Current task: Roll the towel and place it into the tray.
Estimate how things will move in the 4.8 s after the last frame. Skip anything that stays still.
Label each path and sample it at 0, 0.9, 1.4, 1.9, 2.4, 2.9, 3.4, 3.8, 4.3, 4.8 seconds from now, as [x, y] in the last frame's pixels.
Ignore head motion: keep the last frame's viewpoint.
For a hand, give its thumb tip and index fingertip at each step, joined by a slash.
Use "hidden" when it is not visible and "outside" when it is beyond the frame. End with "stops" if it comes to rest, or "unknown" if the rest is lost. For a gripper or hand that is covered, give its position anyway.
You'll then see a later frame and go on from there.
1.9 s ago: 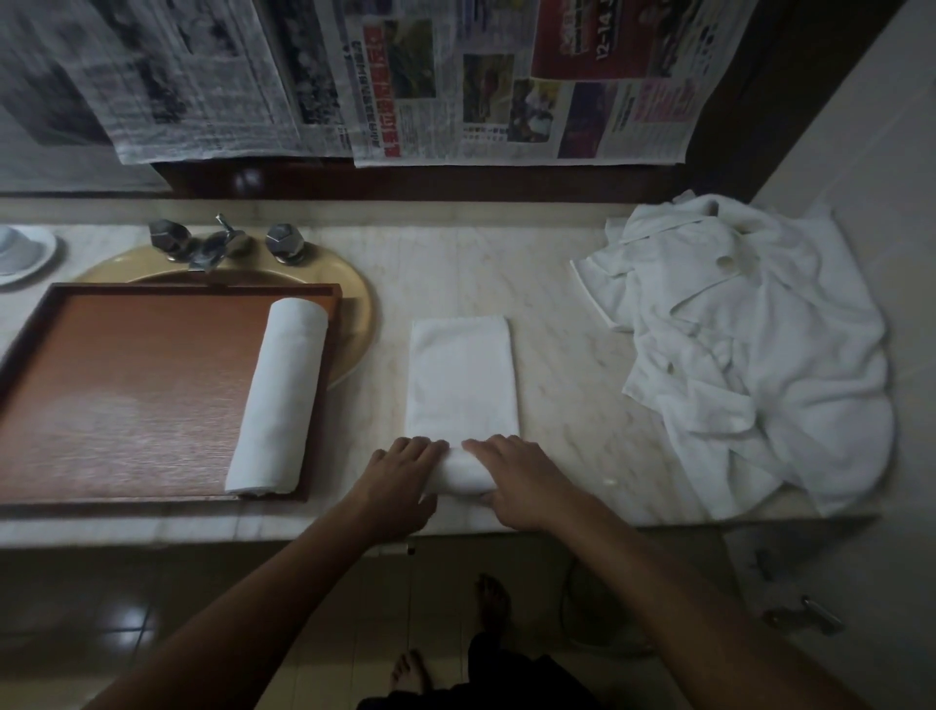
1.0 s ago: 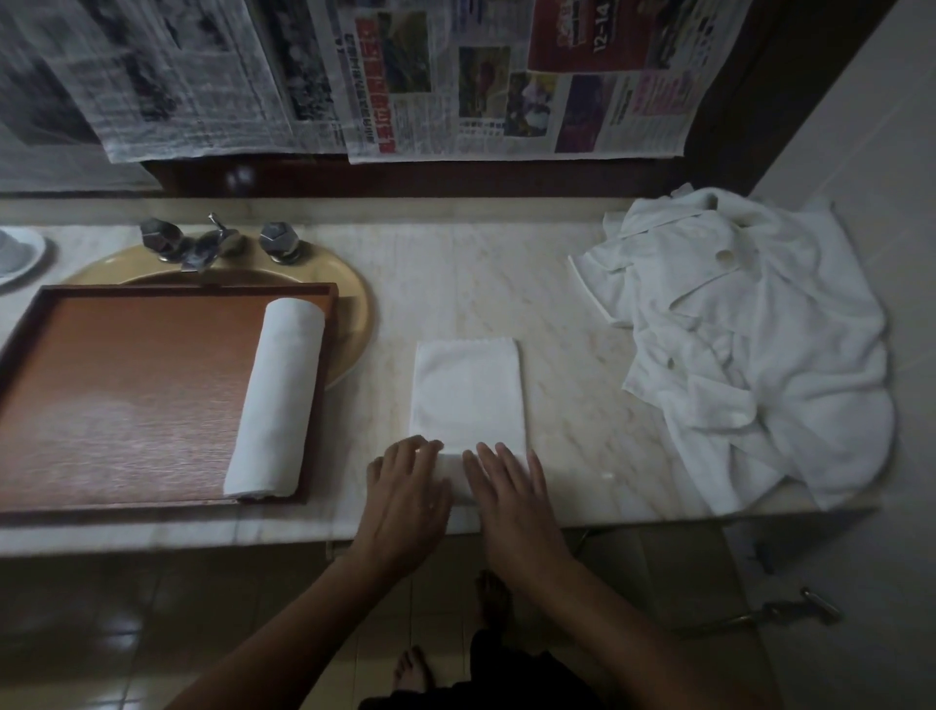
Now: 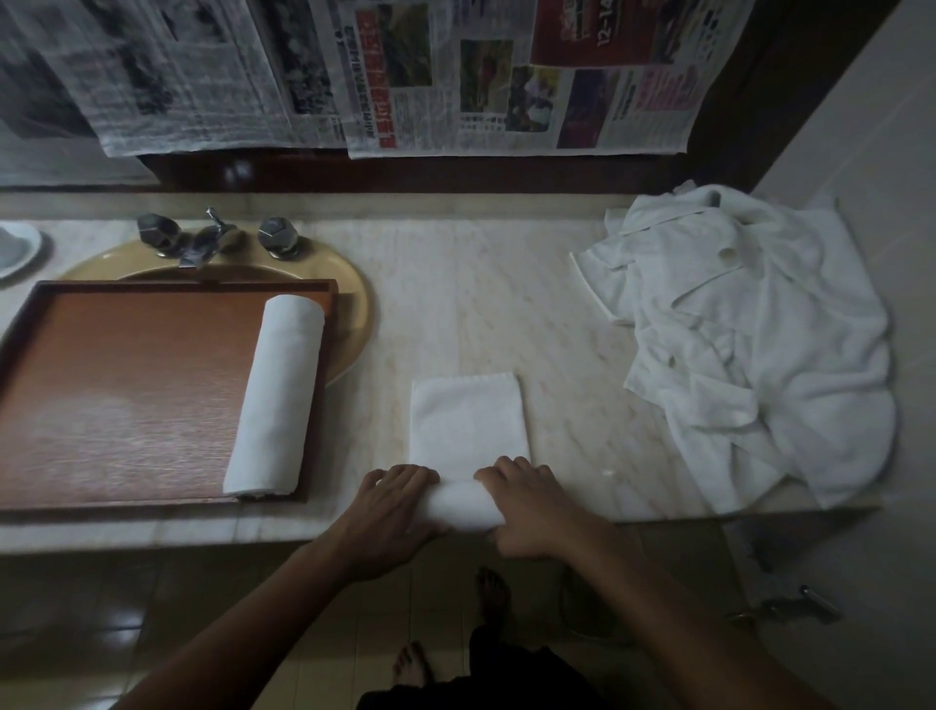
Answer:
small white towel: [467, 454] [462, 429] [461, 432] [459, 414] [452, 409] [441, 404] [422, 406] [309, 368] [130, 388] [189, 425]
left hand: [451, 524]/[439, 487] [450, 511]/[443, 445] [455, 464]/[447, 437] [458, 487]/[447, 421] [442, 433]/[438, 396] [432, 406]/[415, 425] [412, 393]/[386, 387] [284, 368]/[266, 358] [122, 403]/[116, 413] [173, 431]/[176, 454]
right hand: [497, 534]/[482, 479] [483, 492]/[467, 434] [499, 495]/[475, 434] [485, 473]/[462, 400] [486, 443]/[452, 384] [475, 423]/[447, 382] [439, 451]/[422, 373] [355, 357]/[354, 350] [157, 329]/[187, 331] [172, 375]/[212, 360]

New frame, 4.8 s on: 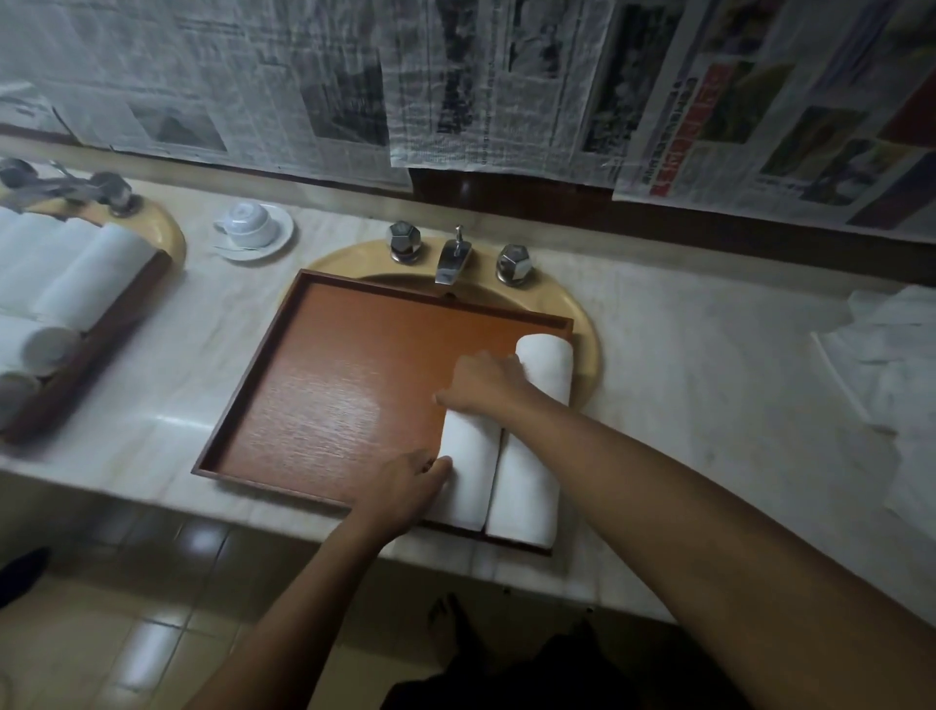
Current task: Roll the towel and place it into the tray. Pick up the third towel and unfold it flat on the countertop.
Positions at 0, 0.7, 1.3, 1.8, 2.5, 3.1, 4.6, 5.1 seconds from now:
left hand: [446, 456]/[436, 476] [493, 474]/[451, 428] [470, 474]/[468, 406] [465, 471]/[465, 413] [500, 436]/[489, 387] [751, 456]/[761, 429] unknown
right hand: [435, 394]/[460, 382] [523, 457]/[567, 417] [523, 456]/[567, 419] [524, 460]/[565, 422] [604, 470]/[614, 441] [903, 510]/[906, 488] outside unknown

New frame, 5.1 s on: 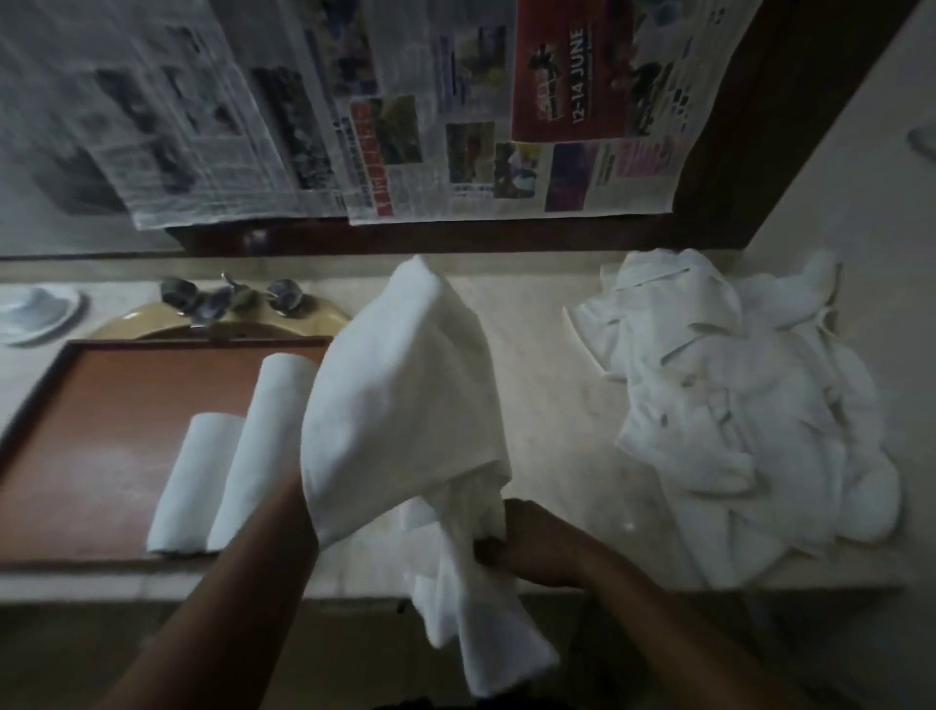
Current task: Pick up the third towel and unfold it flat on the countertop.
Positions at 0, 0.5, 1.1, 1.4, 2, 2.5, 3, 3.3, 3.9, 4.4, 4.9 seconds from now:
white hand towel: hidden [374, 622] [376, 632] [393, 654] [362, 635] [420, 673] [462, 529] [473, 450] [478, 389] [474, 376] [472, 382]

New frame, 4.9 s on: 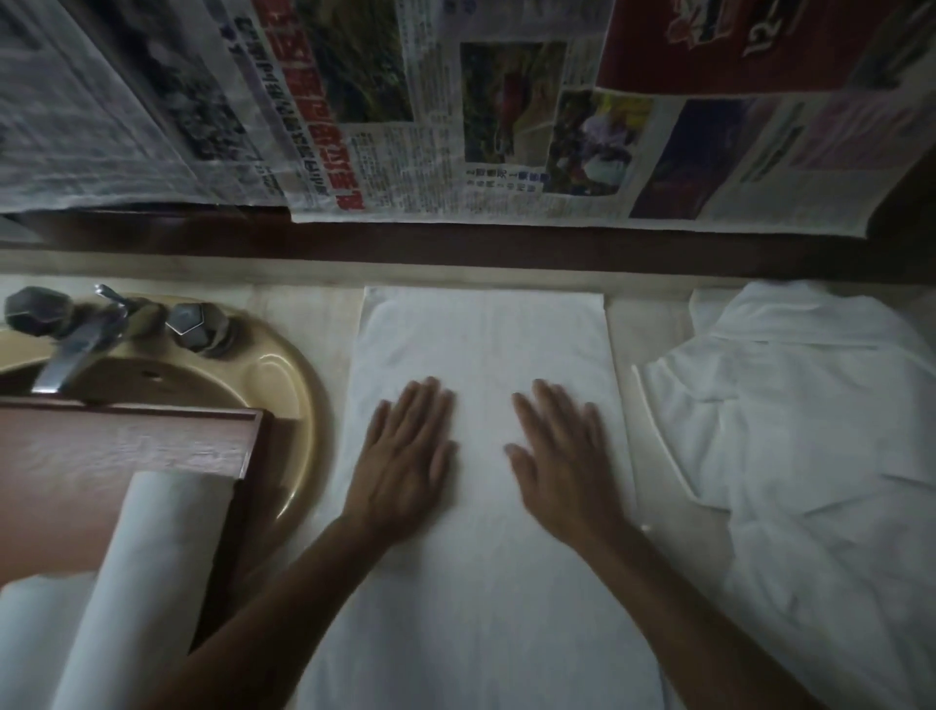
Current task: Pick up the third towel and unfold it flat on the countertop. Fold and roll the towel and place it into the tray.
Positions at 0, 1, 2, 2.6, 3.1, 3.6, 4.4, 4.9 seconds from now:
white hand towel: [483, 505] [471, 612] [471, 637] [481, 575] [490, 553] [472, 568] [428, 532] [424, 515]
left hand: [445, 444]/[443, 394] [380, 657]/[375, 585] outside/[428, 658] [630, 535]/[610, 494] [665, 541]/[633, 528] [607, 509]/[594, 536] [355, 500]/[358, 513] [347, 510]/[342, 520]
right hand: [514, 445]/[524, 400] [557, 638]/[564, 576] [556, 703]/[567, 641] [615, 347]/[620, 342] [622, 310]/[623, 319] [572, 290]/[562, 281] [395, 323]/[405, 324] [390, 318]/[402, 320]

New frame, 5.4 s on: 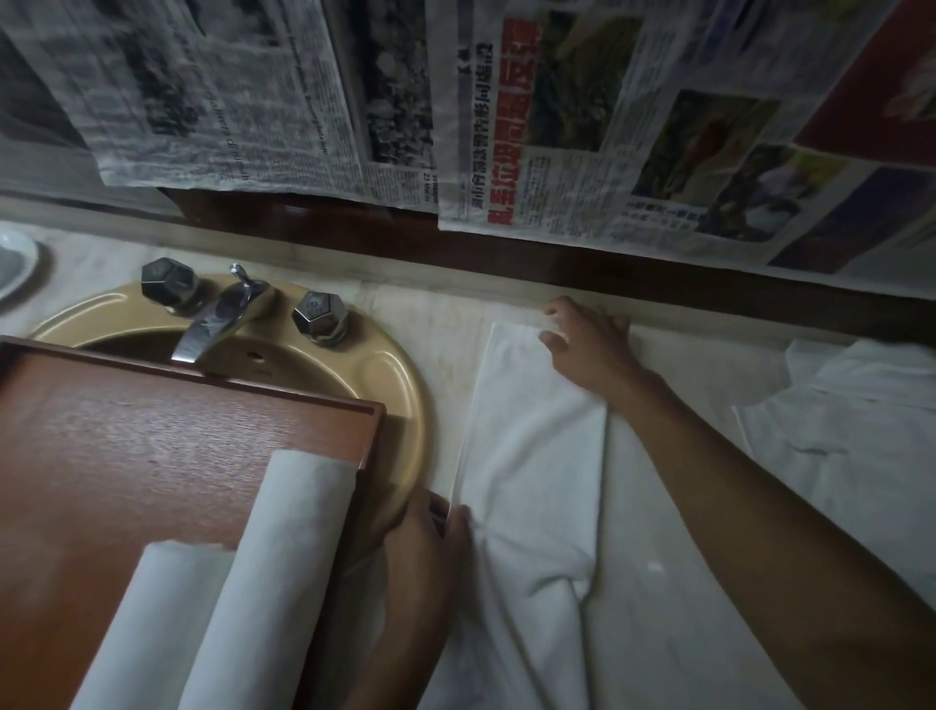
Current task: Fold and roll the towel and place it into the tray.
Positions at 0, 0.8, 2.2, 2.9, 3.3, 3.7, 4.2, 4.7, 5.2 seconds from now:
white hand towel: [529, 520] [533, 527] [527, 542] [532, 563] [527, 569] [530, 586] [522, 617] [522, 635] [528, 620]
left hand: [459, 508]/[452, 523] [463, 536]/[458, 548] [449, 578]/[433, 598] [457, 677]/[433, 707] [436, 671]/[411, 700] outside/[423, 703] outside outside [427, 679]/[431, 687]
right hand: [547, 333]/[551, 317] [505, 380]/[493, 350] [504, 420]/[494, 384] [503, 465]/[488, 425] [503, 465]/[491, 427] [496, 573]/[483, 526] [499, 569]/[482, 524] [510, 573]/[512, 521] [602, 642]/[615, 650]

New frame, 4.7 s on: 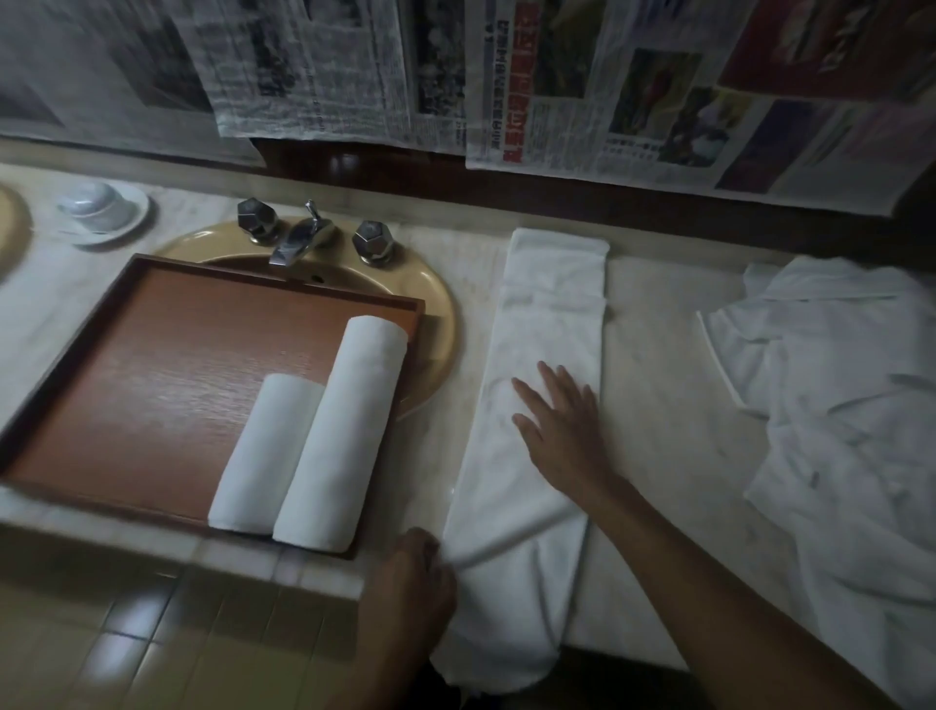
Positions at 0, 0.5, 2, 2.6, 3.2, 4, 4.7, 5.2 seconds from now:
white hand towel: [529, 447] [534, 440] [538, 407] [542, 407] [549, 413] [554, 436] [555, 429] [555, 428]
left hand: [446, 563]/[438, 558] [461, 479]/[464, 484] [542, 557]/[554, 502] [541, 557]/[557, 507] [531, 534]/[533, 483] [457, 625]/[488, 612] [475, 596]/[494, 594] [445, 619]/[480, 608]
right hand: [521, 418]/[522, 386] [589, 463]/[599, 469] [527, 344]/[530, 315] [543, 358]/[545, 326] [586, 519]/[592, 470] [580, 638]/[572, 629] [578, 613]/[560, 602] [592, 633]/[561, 605]

